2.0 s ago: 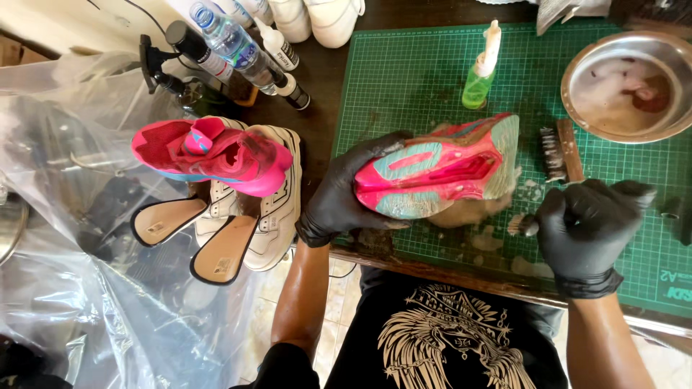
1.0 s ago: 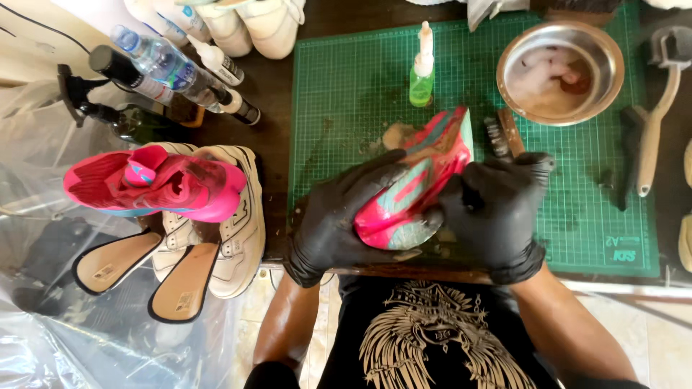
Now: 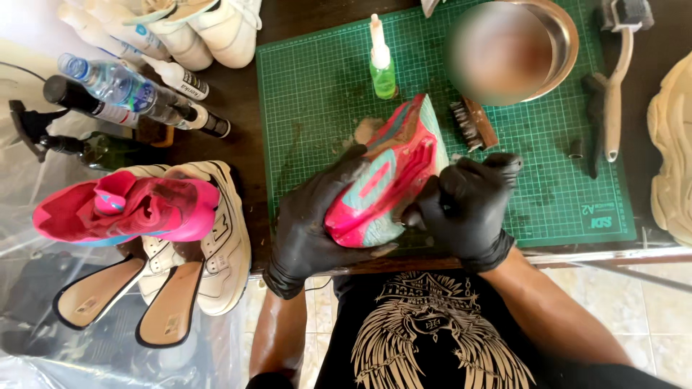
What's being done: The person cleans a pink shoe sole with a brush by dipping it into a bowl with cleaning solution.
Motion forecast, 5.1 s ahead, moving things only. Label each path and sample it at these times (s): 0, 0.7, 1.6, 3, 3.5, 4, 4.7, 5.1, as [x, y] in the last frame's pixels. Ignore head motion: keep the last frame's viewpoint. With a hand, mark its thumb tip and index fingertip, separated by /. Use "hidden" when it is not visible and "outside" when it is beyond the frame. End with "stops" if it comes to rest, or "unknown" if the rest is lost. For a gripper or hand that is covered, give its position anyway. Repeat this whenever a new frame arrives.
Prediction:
pink sneaker with teal sole: [389, 175] [383, 176] [385, 174] [389, 169] [381, 169] [385, 176] [380, 173] [372, 177]
small gray-handled scrub brush: [456, 192] [453, 208] [478, 211] [469, 204] [453, 202] [457, 183] [469, 156] [471, 157]
left hand: [396, 239]/[364, 156] [397, 242]/[359, 153] [405, 242]/[363, 147] [406, 236]/[361, 150] [393, 234]/[350, 146] [394, 261]/[364, 171] [385, 260]/[355, 171] [382, 262]/[351, 173]
right hand: [432, 182]/[446, 217] [430, 189]/[448, 227] [378, 224]/[434, 226] [417, 188]/[434, 221] [427, 180]/[423, 225] [434, 165]/[449, 196] [435, 147]/[446, 170] [437, 152]/[446, 174]

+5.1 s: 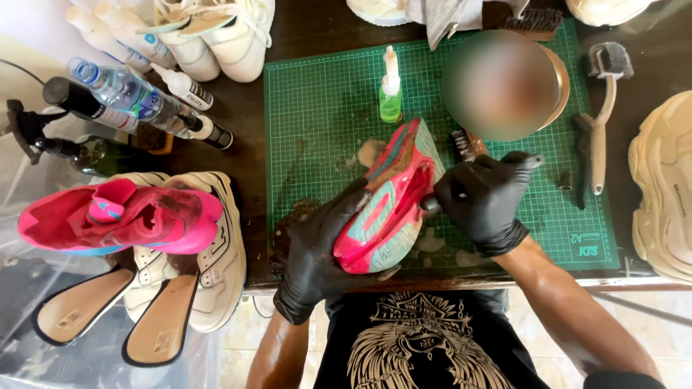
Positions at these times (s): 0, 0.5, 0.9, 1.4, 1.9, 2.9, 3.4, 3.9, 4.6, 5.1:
small gray-handled scrub brush: [478, 184] [479, 184] [468, 187] [473, 190] [488, 196] [475, 139] [476, 149] [447, 171] [443, 186] [449, 185]
left hand: [395, 282]/[369, 194] [408, 262]/[372, 186] [406, 257]/[366, 184] [406, 267]/[364, 183] [407, 271]/[362, 191] [390, 268]/[351, 193] [392, 270]/[352, 195] [395, 270]/[355, 196] [398, 267]/[359, 197] [402, 265]/[360, 197]
right hand: [445, 176]/[453, 198] [411, 180]/[447, 192] [451, 167]/[449, 195] [458, 178]/[448, 202] [469, 180]/[458, 202] [450, 130]/[444, 149] [456, 137]/[457, 158] [429, 155]/[430, 184] [422, 172]/[429, 206] [423, 174]/[446, 207]

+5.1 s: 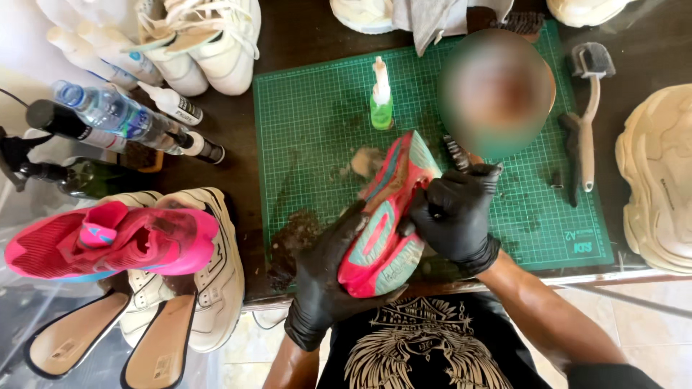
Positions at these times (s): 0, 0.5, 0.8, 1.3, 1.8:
small gray-handled scrub brush: [448, 200] [452, 211] [442, 220] [440, 219] [459, 198]
left hand: [405, 281]/[361, 216] [412, 272]/[376, 214] [406, 276]/[368, 213] [404, 289]/[375, 216] [406, 285]/[379, 221]
right hand: [421, 189]/[446, 222] [412, 222]/[413, 254] [399, 210]/[406, 244] [401, 211]/[422, 242] [425, 193]/[433, 220]

